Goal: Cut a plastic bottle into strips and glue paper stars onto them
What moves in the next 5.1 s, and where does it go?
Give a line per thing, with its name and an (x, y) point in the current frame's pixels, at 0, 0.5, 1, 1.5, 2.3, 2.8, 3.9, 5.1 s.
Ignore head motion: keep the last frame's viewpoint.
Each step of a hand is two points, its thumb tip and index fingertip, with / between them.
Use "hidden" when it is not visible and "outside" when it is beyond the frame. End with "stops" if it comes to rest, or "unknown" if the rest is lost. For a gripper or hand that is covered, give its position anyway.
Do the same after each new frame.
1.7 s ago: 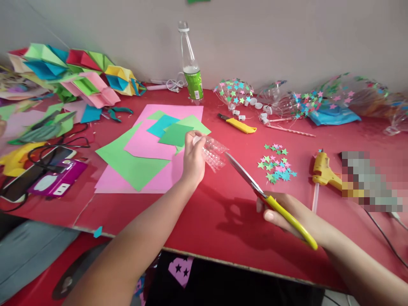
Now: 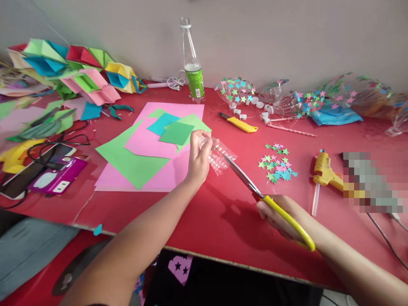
yellow-handled scissors: (265, 198) (267, 198) (265, 198) (264, 199) (265, 198) (267, 198) (273, 187) (265, 199)
clear cut plastic bottle top: (217, 154) (222, 157) (225, 160) (225, 159) (227, 162) (229, 162) (221, 152) (210, 149)
left hand: (210, 139)/(208, 138) (215, 143)/(214, 141) (220, 146)/(219, 143) (221, 148)/(221, 144) (225, 155)/(230, 150) (225, 157)/(233, 149) (215, 144)/(215, 135) (206, 135)/(199, 135)
right hand: (253, 203)/(270, 221) (257, 203)/(268, 221) (257, 203)/(265, 221) (255, 203)/(266, 222) (257, 203)/(264, 221) (257, 201)/(271, 222) (258, 191)/(267, 205) (256, 214)/(270, 220)

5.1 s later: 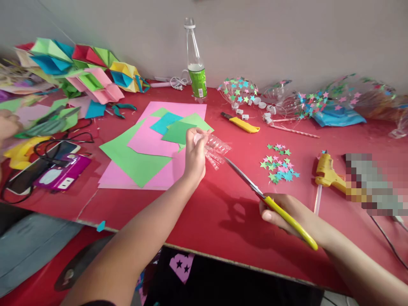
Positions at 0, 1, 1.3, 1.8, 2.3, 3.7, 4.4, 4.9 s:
clear cut plastic bottle top: (213, 149) (215, 148) (219, 152) (219, 152) (218, 152) (222, 155) (225, 156) (228, 159)
left hand: (208, 135)/(201, 135) (206, 133)/(203, 135) (211, 136)/(208, 137) (210, 137)/(207, 136) (211, 138)/(208, 136) (217, 141)/(216, 138) (220, 143)/(220, 140) (226, 148)/(226, 145)
right hand: (258, 213)/(272, 220) (260, 211)/(272, 221) (261, 213)/(273, 221) (256, 207)/(276, 222) (260, 208)/(276, 223) (256, 205)/(267, 220) stops

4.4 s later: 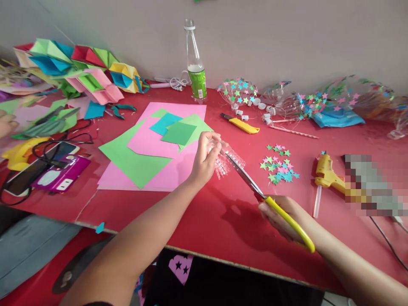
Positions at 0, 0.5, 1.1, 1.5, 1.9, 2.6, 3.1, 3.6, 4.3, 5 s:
clear cut plastic bottle top: (225, 157) (228, 160) (230, 163) (231, 163) (230, 162) (230, 161) (226, 159) (222, 155) (218, 154) (214, 152)
left hand: (220, 144)/(220, 141) (226, 149)/(226, 146) (229, 155)/(234, 152) (228, 155)/(234, 150) (227, 155)/(234, 149) (229, 157)/(237, 152) (225, 151)/(224, 141) (220, 141)/(213, 138) (219, 141)/(210, 137) (215, 138)/(204, 136)
right hand: (255, 205)/(270, 220) (256, 205)/(271, 220) (258, 204)/(268, 221) (256, 205)/(273, 221) (259, 203)/(269, 222) (256, 204)/(276, 221) (258, 203)/(267, 224) (252, 201)/(272, 211) (258, 202)/(271, 215) (263, 218)/(268, 225)

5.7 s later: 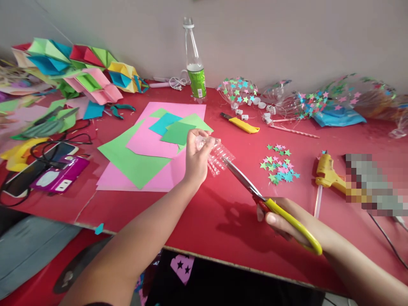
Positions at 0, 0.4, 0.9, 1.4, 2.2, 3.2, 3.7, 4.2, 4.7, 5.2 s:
clear cut plastic bottle top: (215, 154) (216, 155) (217, 156) (219, 157) (221, 156) (224, 159) (224, 159) (227, 161) stops
left hand: (215, 139)/(205, 137) (215, 138)/(207, 138) (214, 139)/(207, 139) (215, 140)/(209, 140) (216, 141)/(213, 141) (223, 146)/(221, 144) (223, 147)/(223, 147) (226, 151)/(231, 147) (230, 154)/(237, 149) (229, 156)/(235, 150)
right hand: (262, 217)/(268, 225) (261, 207)/(277, 228) (261, 207)/(265, 226) (258, 205)/(265, 227) (255, 199)/(268, 218) (259, 201)/(267, 219) (255, 200)/(269, 217) (251, 201)/(269, 216) (254, 198)/(269, 216) (251, 202)/(272, 214)

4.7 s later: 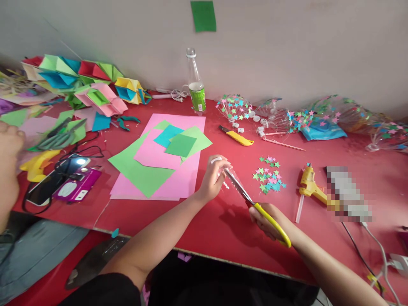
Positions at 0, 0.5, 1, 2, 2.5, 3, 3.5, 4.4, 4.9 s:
clear cut plastic bottle top: (226, 176) (226, 176) (217, 167) (219, 174) (217, 172) (210, 167) stops
left hand: (226, 171)/(232, 166) (226, 172)/(231, 167) (221, 165)/(214, 154) (218, 163)/(215, 156) (219, 164)/(214, 156) (209, 153)/(205, 151) stops
right hand: (245, 208)/(258, 222) (243, 211)/(260, 221) (251, 208)/(255, 224) (246, 203)/(255, 215) (244, 207)/(256, 217) (257, 220)/(265, 229) (253, 219)/(258, 228) (245, 215)/(255, 228) (250, 216)/(255, 228)

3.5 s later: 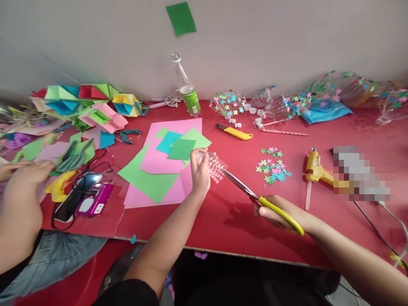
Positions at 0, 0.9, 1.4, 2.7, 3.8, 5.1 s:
clear cut plastic bottle top: (214, 167) (215, 166) (214, 167) (219, 169) (222, 171) (225, 174)
left hand: (207, 153)/(205, 153) (207, 155)/(205, 153) (207, 154)/(206, 153) (213, 158)/(211, 156) (218, 161)/(218, 159) (224, 166)/(228, 160)
right hand: (258, 211)/(266, 220) (250, 209)/(264, 220) (256, 208)/(263, 220) (254, 202)/(262, 220) stops

